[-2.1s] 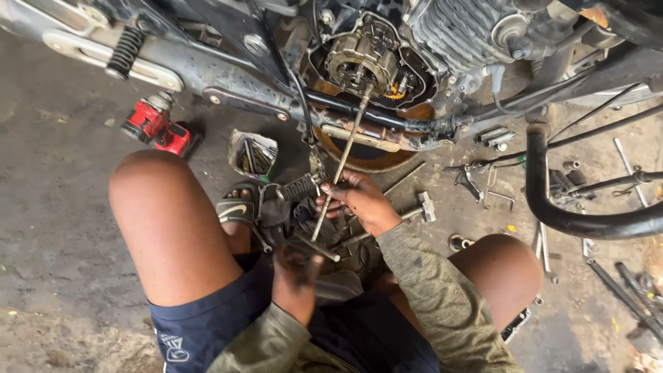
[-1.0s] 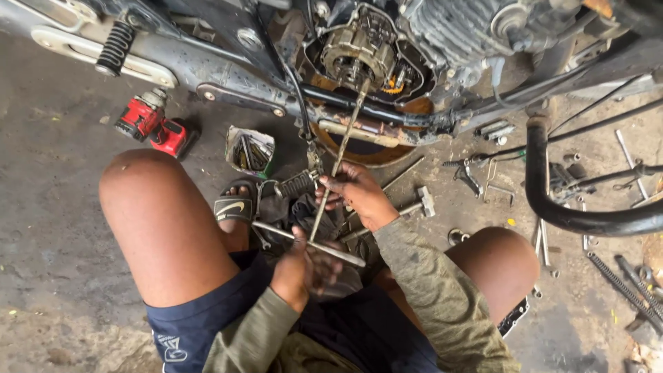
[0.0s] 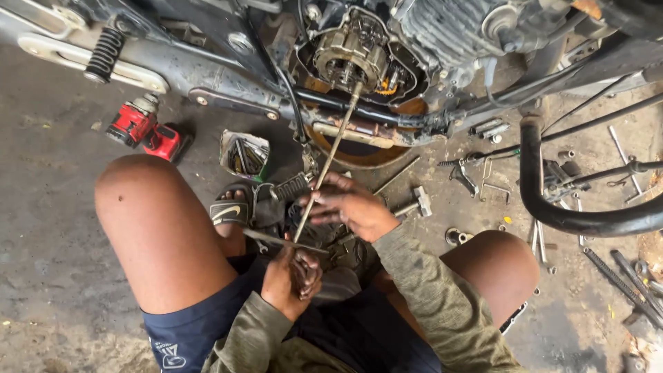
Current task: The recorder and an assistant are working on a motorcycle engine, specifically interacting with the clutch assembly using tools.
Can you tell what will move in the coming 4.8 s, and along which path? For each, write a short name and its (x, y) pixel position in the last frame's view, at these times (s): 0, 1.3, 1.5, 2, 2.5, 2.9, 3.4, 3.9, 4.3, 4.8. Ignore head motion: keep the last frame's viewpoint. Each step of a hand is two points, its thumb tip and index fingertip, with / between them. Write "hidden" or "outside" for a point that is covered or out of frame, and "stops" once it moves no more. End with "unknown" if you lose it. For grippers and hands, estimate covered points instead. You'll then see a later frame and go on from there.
long T-handle socket wrench: (327, 164) (336, 164) (337, 156) (347, 154) (345, 151) (348, 152) (348, 157) (340, 194) (323, 228) (306, 190)
left hand: (286, 241)/(310, 265) (235, 259)/(247, 286) (213, 211)/(235, 240) (333, 82)/(333, 90) (350, 84)/(345, 91) (349, 80)/(355, 88) (348, 83)/(344, 89) (352, 88)/(345, 92) (349, 86)/(350, 95) (354, 88)/(348, 96)
right hand: (317, 193)/(314, 186) (332, 198)/(324, 196) (333, 191)/(326, 194) (342, 196)/(335, 193) (336, 201)/(329, 196) (340, 202)/(327, 194) (342, 202)/(335, 197) (346, 221)/(344, 221) (330, 244)/(327, 238) (355, 137)/(347, 129)

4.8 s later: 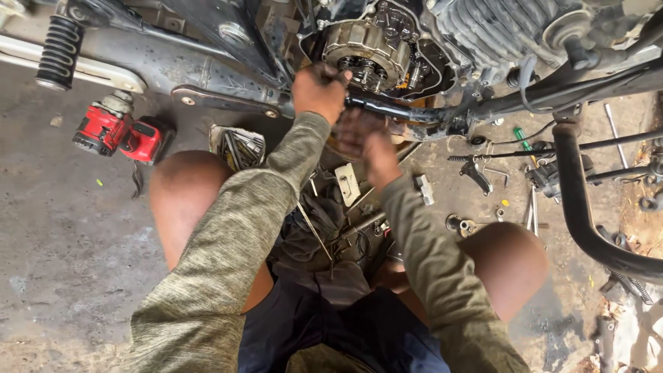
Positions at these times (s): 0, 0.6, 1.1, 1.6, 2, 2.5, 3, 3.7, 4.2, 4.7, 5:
long T-handle socket wrench: (310, 225) (310, 225) (310, 225) (310, 225) (310, 225) (310, 225) (310, 225) (310, 225) (310, 225) (310, 225) (298, 205)
small steel clutch bolt: hidden (376, 91) (383, 92) (373, 94) (361, 94) (367, 106) (362, 113) hidden hidden hidden hidden
left hand: (350, 73)/(343, 82) (344, 75)/(349, 89) (353, 80)/(347, 79) (343, 73)/(351, 86) (342, 67)/(338, 78) (345, 71)/(339, 78) (343, 68)/(334, 76) (341, 62)/(339, 69) (345, 69)/(339, 75) (330, 79)/(334, 87) (324, 84)/(327, 80)
right hand: (351, 130)/(341, 121) (373, 97)/(365, 95) (370, 95)/(365, 93) (380, 95)/(374, 95) (369, 99)/(361, 100) (371, 80)/(361, 81) (373, 86)/(364, 92) (352, 82)/(346, 78) (343, 96)/(334, 98) (303, 217)/(320, 212) (317, 227)/(326, 226)

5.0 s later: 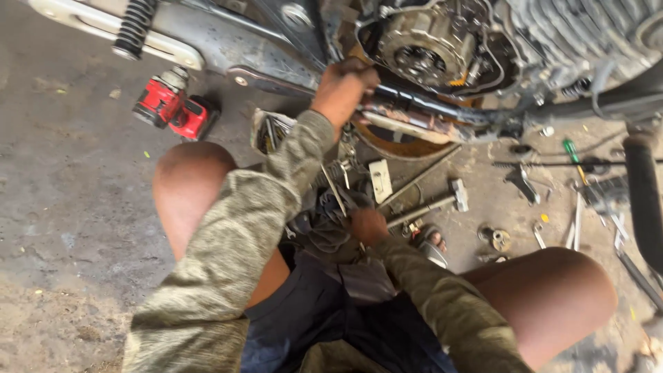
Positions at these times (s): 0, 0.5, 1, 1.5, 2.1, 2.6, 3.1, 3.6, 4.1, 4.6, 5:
long T-handle socket wrench: (338, 197) (431, 236) (499, 287) (448, 239) outside (480, 246) (492, 248) (530, 271) (597, 326) (545, 280) (560, 302)
left hand: (375, 76)/(377, 73) (353, 89)/(344, 107) (351, 92)/(339, 110) (343, 109)/(327, 125) (345, 260)/(328, 253) (308, 238)/(321, 255) (323, 242)/(321, 239) (307, 233)/(338, 248) (333, 246)/(331, 241) (334, 259)/(316, 246) (323, 256)/(322, 265)
right hand: (342, 222)/(351, 221) (379, 208)/(379, 223) (380, 195)/(377, 215) (369, 186)/(365, 203) (348, 181)/(345, 203) (348, 179)/(344, 200) (348, 179)/(344, 196) (347, 179)/(345, 194) stops

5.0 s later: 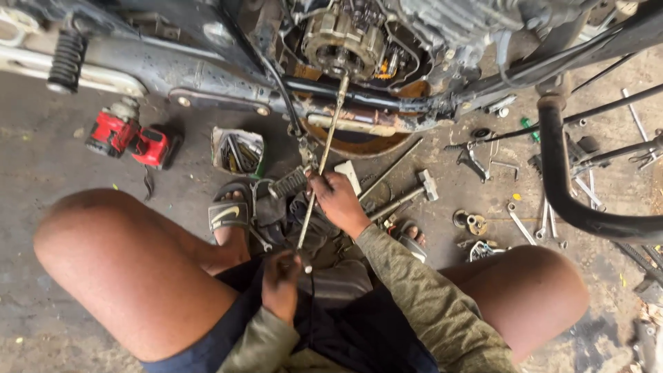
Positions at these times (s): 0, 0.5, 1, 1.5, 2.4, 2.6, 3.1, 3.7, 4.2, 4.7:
star-shaped clutch lifter plate: (338, 62) (338, 62) (338, 62) (338, 62) (338, 62) (338, 62) (338, 62) (338, 62) (338, 62) (344, 78)
left hand: (294, 254)/(295, 263) (287, 249)/(304, 255) (294, 251)/(302, 254) (273, 242)/(288, 265) (278, 242)/(298, 260) (294, 257)/(301, 263) (290, 249)/(301, 257) (299, 258)/(281, 246) (299, 136)/(290, 145) (344, 90)/(329, 101)
right hand: (312, 176)/(314, 190) (305, 178)/(307, 192) (301, 180)/(300, 191) (301, 180)/(298, 191) (304, 172)/(302, 181) (309, 174)/(305, 176) (299, 180)/(300, 197) (305, 176)/(303, 185) (309, 175)/(307, 187) (313, 178)/(310, 191)

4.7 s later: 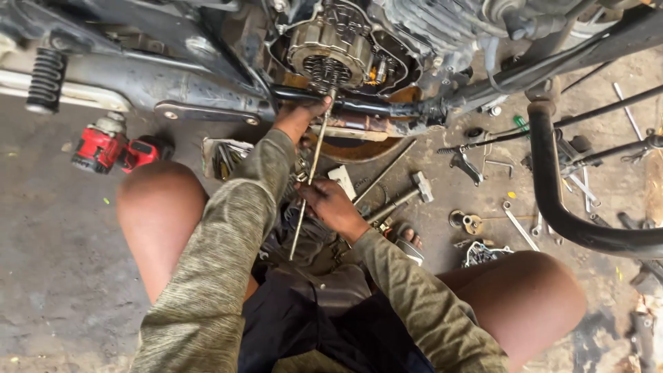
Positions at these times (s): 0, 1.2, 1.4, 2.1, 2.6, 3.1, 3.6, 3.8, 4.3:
long T-handle socket wrench: (312, 174) (311, 179) (310, 181) (310, 200) (307, 229) (311, 210) stops
star-shaped clutch lifter plate: (325, 83) (316, 90) (316, 92) (297, 104) (305, 179) (313, 189) (330, 182) (340, 177) (337, 125)
left hand: (326, 94)/(313, 105) (336, 93)/(319, 101) (337, 98)/(319, 103) (318, 107)/(294, 109) (296, 186)/(317, 155) (300, 204)/(316, 188) (319, 191)/(331, 171) (324, 162)/(331, 173) (327, 134)/(322, 137)
right hand: (299, 186)/(298, 199) (300, 195)/(305, 207) (301, 199)/(305, 211) (304, 220)/(314, 225) (298, 226)/(311, 228) (322, 187)/(319, 184) (354, 175)/(349, 174) (365, 167)/(360, 167) (356, 135)/(355, 126)

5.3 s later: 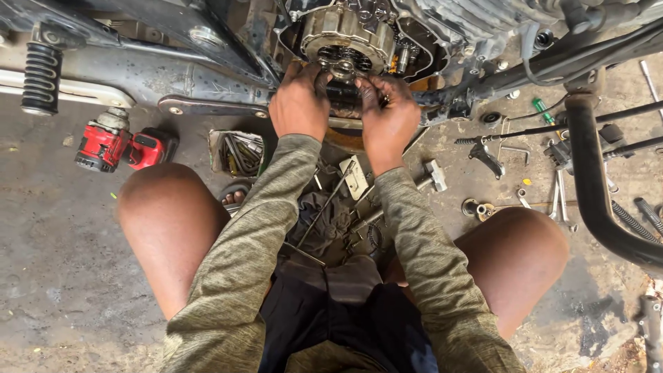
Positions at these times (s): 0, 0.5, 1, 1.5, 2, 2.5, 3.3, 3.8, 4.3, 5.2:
star-shaped clutch lifter plate: (343, 70) (342, 66) (348, 65) (346, 61) (347, 59) (350, 61) (350, 62) (347, 59) (349, 58) (353, 57)
small steel clutch bolt: hidden hidden (369, 102) (373, 106) (366, 80) (367, 78) (360, 71) (360, 68) (363, 68) (368, 65)
left hand: (321, 82)/(319, 68) (332, 72)/(326, 82) (345, 68)/(339, 86) (344, 65)/(337, 80) (344, 63)/(335, 82) (345, 66)/(340, 81) stops
right hand: (362, 82)/(372, 80) (360, 80)/(365, 78) (370, 102)/(369, 86) (380, 97)/(371, 90) (368, 96)/(371, 88) (367, 92)/(373, 86) (367, 77)/(368, 78) (366, 72)/(367, 79) (371, 71)/(362, 78) (375, 71)/(361, 74)

